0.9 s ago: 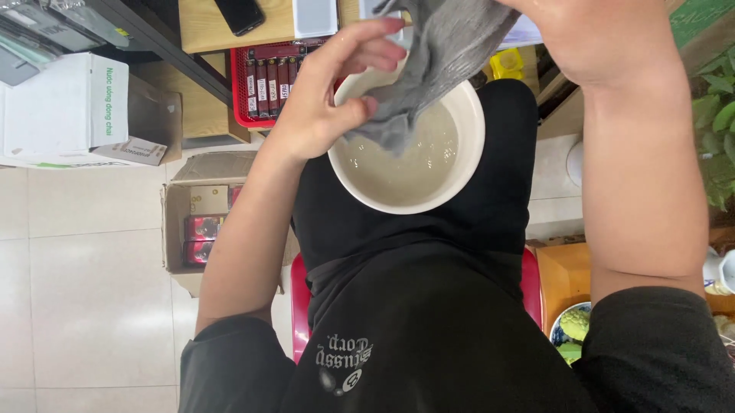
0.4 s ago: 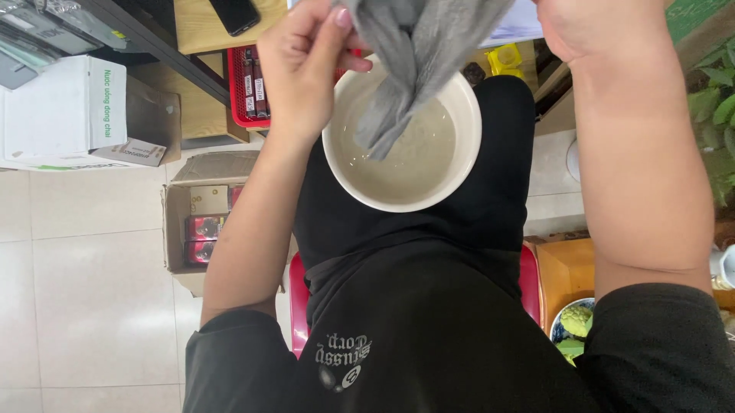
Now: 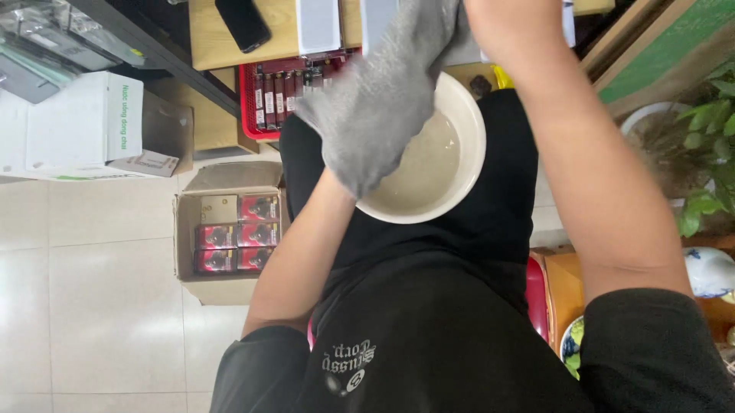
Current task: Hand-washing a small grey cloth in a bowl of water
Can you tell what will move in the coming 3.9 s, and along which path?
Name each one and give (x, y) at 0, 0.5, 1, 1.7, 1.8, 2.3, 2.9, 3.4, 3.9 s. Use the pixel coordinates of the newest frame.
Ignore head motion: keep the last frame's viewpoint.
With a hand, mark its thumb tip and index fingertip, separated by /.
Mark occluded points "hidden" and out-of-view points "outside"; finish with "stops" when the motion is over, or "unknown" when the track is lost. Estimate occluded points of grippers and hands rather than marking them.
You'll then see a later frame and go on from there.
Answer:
small grey cloth: (381, 101) (385, 85) (404, 97) (391, 87) (404, 130) (350, 114) (312, 143) (290, 183) (249, 207)
left hand: (331, 82)/(339, 45) (367, 86)/(377, 46) (441, 158)/(408, 93) (404, 170)/(423, 133) (410, 179)/(427, 139) (346, 130)/(367, 117) (327, 147)/(312, 128) (269, 174)/(276, 175) (203, 183)/(218, 174)

